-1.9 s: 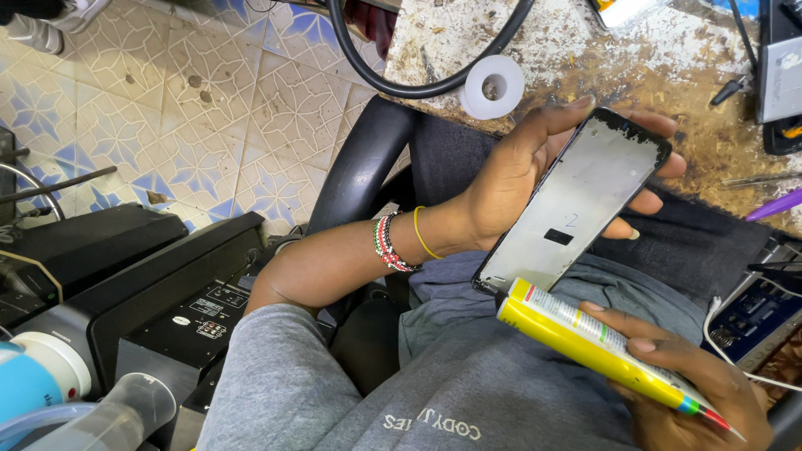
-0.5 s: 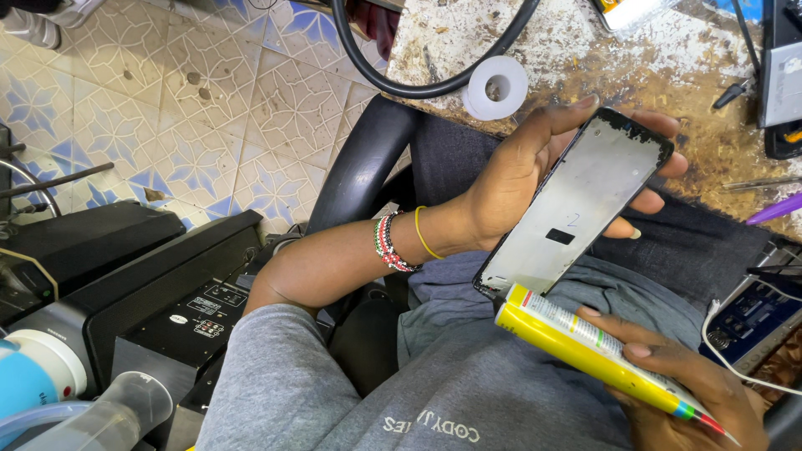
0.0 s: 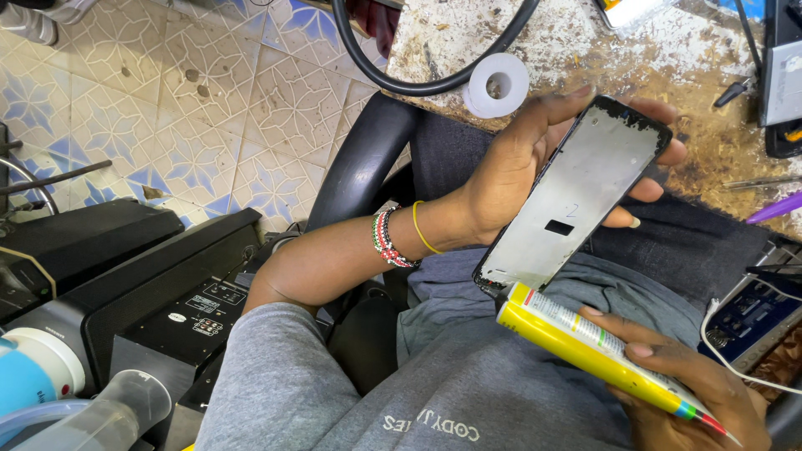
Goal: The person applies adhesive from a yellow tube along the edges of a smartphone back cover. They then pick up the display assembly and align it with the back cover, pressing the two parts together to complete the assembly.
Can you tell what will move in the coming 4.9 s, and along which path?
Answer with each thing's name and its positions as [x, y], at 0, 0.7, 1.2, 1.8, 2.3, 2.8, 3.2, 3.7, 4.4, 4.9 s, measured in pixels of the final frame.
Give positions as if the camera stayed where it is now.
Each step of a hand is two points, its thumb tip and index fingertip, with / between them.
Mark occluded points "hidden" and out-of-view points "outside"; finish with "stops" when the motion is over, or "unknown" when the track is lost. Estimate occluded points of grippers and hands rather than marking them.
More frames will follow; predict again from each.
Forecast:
phone frame with silver plate and black rim: [573, 197] [579, 165] [579, 163] [577, 163] [576, 162] [577, 160] [578, 159] [579, 158] [583, 159] [586, 159]
yellow adhesive tube: [604, 355] [619, 351] [615, 347] [618, 344] [620, 342] [620, 341] [627, 339] [630, 338] [632, 332] [635, 329]
left hand: [586, 104]/[671, 125] [559, 85]/[652, 95] [562, 88]/[650, 100] [563, 87]/[650, 96] [560, 81]/[647, 95] [558, 79]/[635, 88] [555, 81]/[629, 82] [558, 81]/[637, 81] [563, 85]/[646, 72] [562, 86]/[645, 70]
right hand: [620, 366]/[623, 366] [634, 387]/[658, 353] [630, 383]/[653, 351] [632, 381]/[654, 349] [638, 379]/[658, 351] [638, 376]/[655, 348] [638, 374]/[659, 344] [643, 376]/[663, 344] [651, 367]/[675, 345] [648, 364]/[673, 345]

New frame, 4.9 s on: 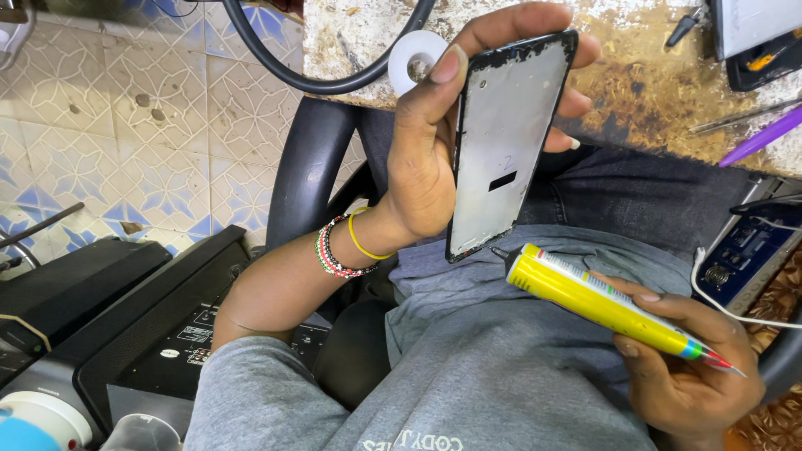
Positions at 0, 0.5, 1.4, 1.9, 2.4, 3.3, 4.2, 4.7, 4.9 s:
yellow adhesive tube: [610, 304] [607, 306] [613, 301] [623, 297] [623, 297] [631, 293] [622, 300] [629, 296] [632, 293]
right hand: [627, 341]/[651, 316] [623, 342]/[647, 316] [626, 337]/[651, 310] [635, 330]/[655, 306] [633, 334]/[656, 306] [644, 327]/[670, 306] [633, 333]/[658, 310] [638, 330]/[666, 306] [641, 328]/[669, 306]

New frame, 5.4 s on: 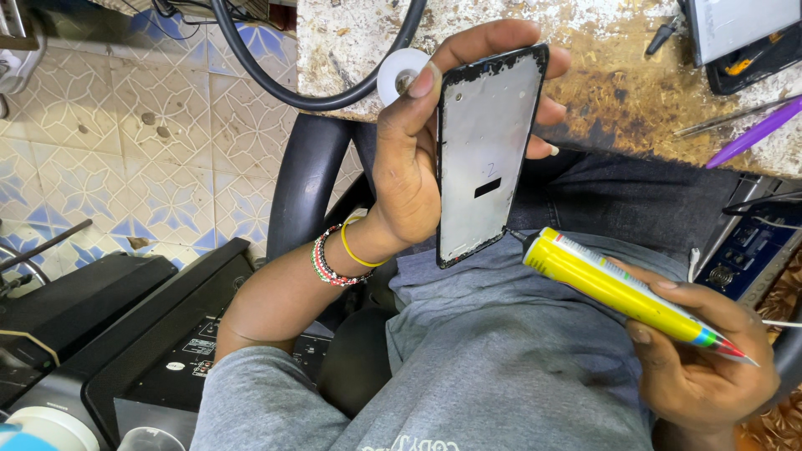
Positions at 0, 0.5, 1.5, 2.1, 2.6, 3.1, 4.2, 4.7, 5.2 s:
phone frame with silver plate and black rim: [489, 153] [534, 157] [757, 252] [594, 237] [565, 207] [559, 224] stops
yellow adhesive tube: [624, 292] [738, 336] outside outside [796, 280] [741, 296] [706, 294] [707, 296] [698, 299]
left hand: [431, 81]/[527, 45] [463, 33]/[597, 18] [573, 185]/[704, 226] [518, 187]/[632, 250] [527, 184]/[613, 206] [516, 183]/[598, 241] [520, 197]/[594, 244] stops
right hand: [636, 326]/[662, 298] [721, 378]/[704, 311] outside outside/[782, 145] outside [762, 359]/outside [728, 337]/[766, 298] [723, 343]/[763, 298] [721, 336]/[752, 297]

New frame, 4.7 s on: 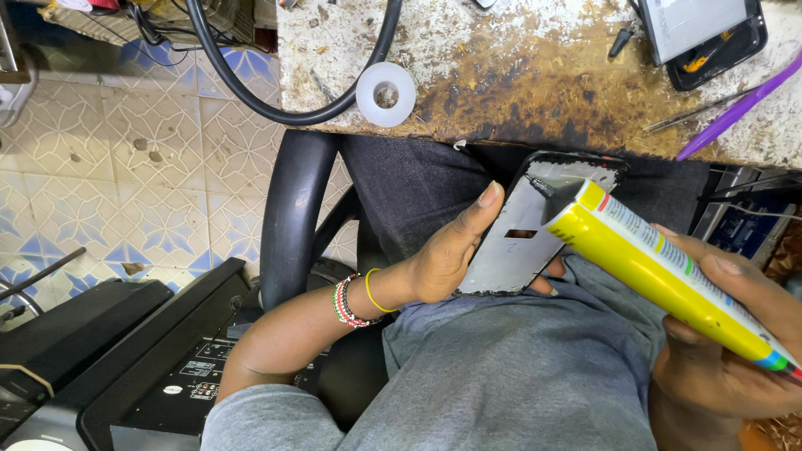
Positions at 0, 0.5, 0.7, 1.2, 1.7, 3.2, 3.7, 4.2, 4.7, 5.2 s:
phone frame with silver plate and black rim: [533, 223] [531, 222] [528, 222] [525, 223] [526, 223] [535, 208] stops
yellow adhesive tube: [667, 273] [659, 277] [653, 282] [647, 285] [650, 284] [634, 295] [627, 296] [626, 296] [620, 300] [618, 299]
left hand: [492, 195]/[568, 234] [491, 194]/[565, 234] [491, 194]/[556, 261] [488, 192]/[556, 260] [487, 194]/[556, 262] [483, 192]/[553, 250] [486, 237]/[483, 186] stops
right hand: [683, 314]/[717, 271] [681, 309]/[708, 271] [674, 313]/[697, 277] [667, 318]/[688, 279] [669, 316]/[694, 280] [650, 303]/[668, 280] [642, 317]/[660, 281] [640, 311]/[658, 279] [640, 317]/[652, 284] [631, 319]/[652, 287]

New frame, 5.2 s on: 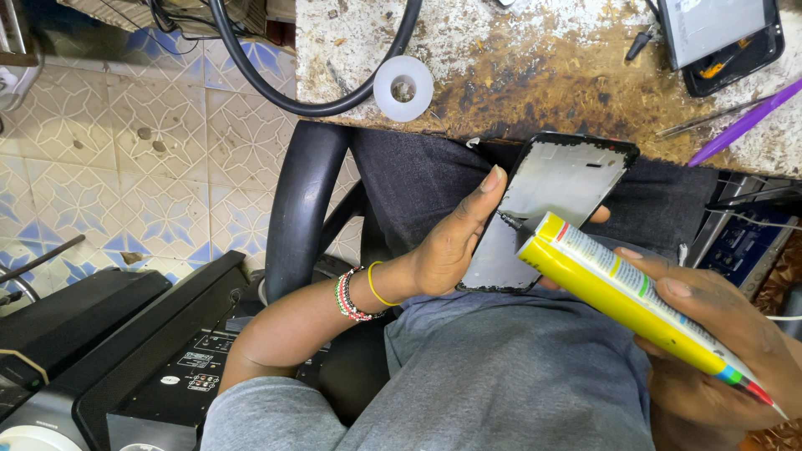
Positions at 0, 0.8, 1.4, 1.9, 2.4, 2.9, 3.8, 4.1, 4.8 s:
phone frame with silver plate and black rim: [546, 205] [546, 206] [546, 206] [545, 205] [545, 203] [543, 200] [536, 196] [533, 193] [529, 190]
yellow adhesive tube: [634, 301] [625, 303] [621, 307] [618, 309] [615, 306] [610, 306] [601, 305] [594, 309] [587, 310]
left hand: [497, 235]/[496, 184] [495, 236]/[494, 187] [493, 234]/[493, 185] [493, 232]/[492, 183] [489, 229]/[494, 182] [493, 224]/[492, 174] [488, 215]/[488, 166] [484, 154]/[579, 175] [481, 151]/[577, 177]
right hand: [647, 320]/[670, 289] [648, 314]/[659, 290] [646, 324]/[656, 293] [647, 327]/[649, 291] [636, 332]/[652, 290] [634, 329]/[645, 289] [615, 337]/[625, 281] [605, 344]/[616, 285] [600, 339]/[613, 288]

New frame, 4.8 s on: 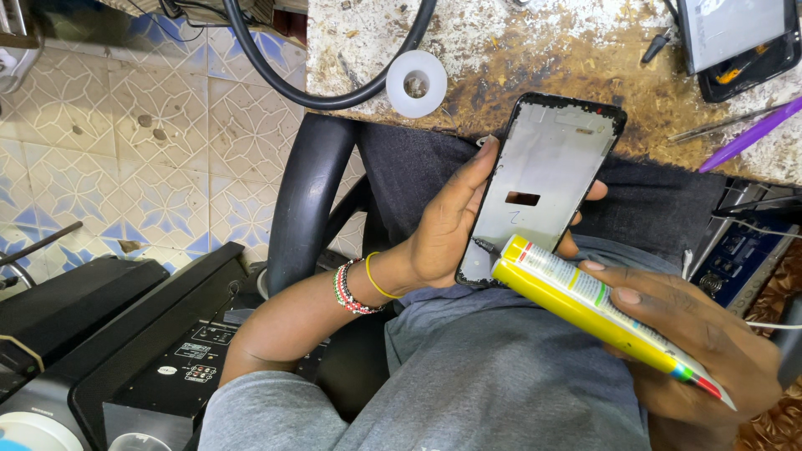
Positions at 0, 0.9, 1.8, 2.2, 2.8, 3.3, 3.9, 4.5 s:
right hand: [609, 343]/[625, 293] [616, 332]/[638, 286] [614, 342]/[628, 292] [606, 347]/[619, 296] [611, 359]/[616, 297] [608, 354]/[612, 296] [604, 367]/[607, 304] [608, 373]/[605, 304]

